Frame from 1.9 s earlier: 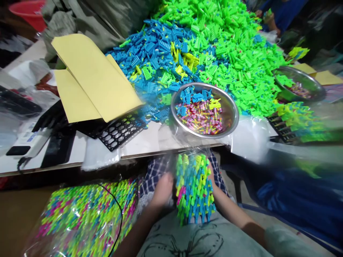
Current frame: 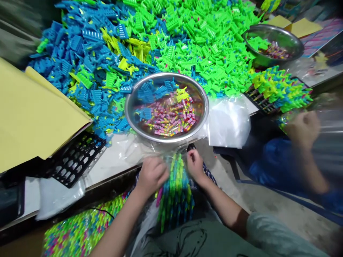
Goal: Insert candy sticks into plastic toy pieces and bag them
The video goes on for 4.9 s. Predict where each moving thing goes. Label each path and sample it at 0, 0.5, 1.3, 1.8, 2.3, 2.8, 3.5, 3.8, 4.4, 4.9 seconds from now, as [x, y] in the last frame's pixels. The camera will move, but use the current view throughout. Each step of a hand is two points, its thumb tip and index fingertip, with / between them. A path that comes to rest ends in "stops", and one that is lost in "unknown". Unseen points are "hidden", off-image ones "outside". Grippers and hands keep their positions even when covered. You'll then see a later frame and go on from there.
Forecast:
left hand: [166, 168]/[167, 169] [171, 162]/[169, 163] [172, 160]/[176, 152] [173, 162]/[177, 159] [172, 165]/[177, 160] [172, 162]/[177, 153] [148, 184]/[152, 180] [158, 185]/[162, 185] [165, 187]/[167, 193] [158, 179]/[159, 172]
right hand: [188, 155]/[188, 156] [183, 159]/[179, 153] [180, 159]/[177, 156] [179, 160]/[177, 155] [179, 160]/[178, 158] [179, 160]/[178, 159] [181, 164]/[180, 168] [183, 167]/[181, 171] [191, 171]/[188, 174] [193, 166]/[190, 158]

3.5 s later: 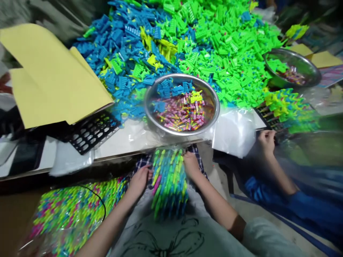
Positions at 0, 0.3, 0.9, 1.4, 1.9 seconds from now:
left hand: [148, 169]/[151, 168] [156, 172]/[160, 174] [163, 175]/[163, 182] [157, 167]/[160, 161] [159, 167]/[161, 166]
right hand: [180, 160]/[180, 163] [182, 163]/[180, 166] [189, 168]/[186, 171] [192, 163]/[191, 156] [193, 161]/[193, 160]

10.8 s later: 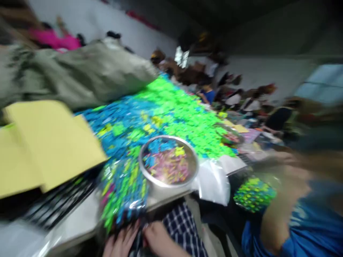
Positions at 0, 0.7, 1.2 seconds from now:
clear plastic bag of colorful toy pieces: [123, 193] [124, 205] [120, 206]
left hand: [124, 228]/[127, 224] outside outside
right hand: [153, 219]/[152, 214] [150, 230]/[154, 243] [149, 226]/[158, 236]

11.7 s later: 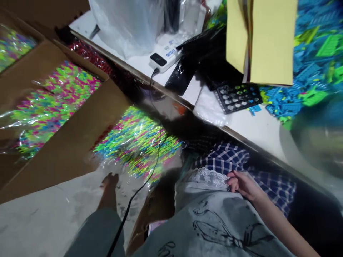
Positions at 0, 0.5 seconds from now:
right hand: [233, 172]/[228, 176] [244, 172]/[233, 173]

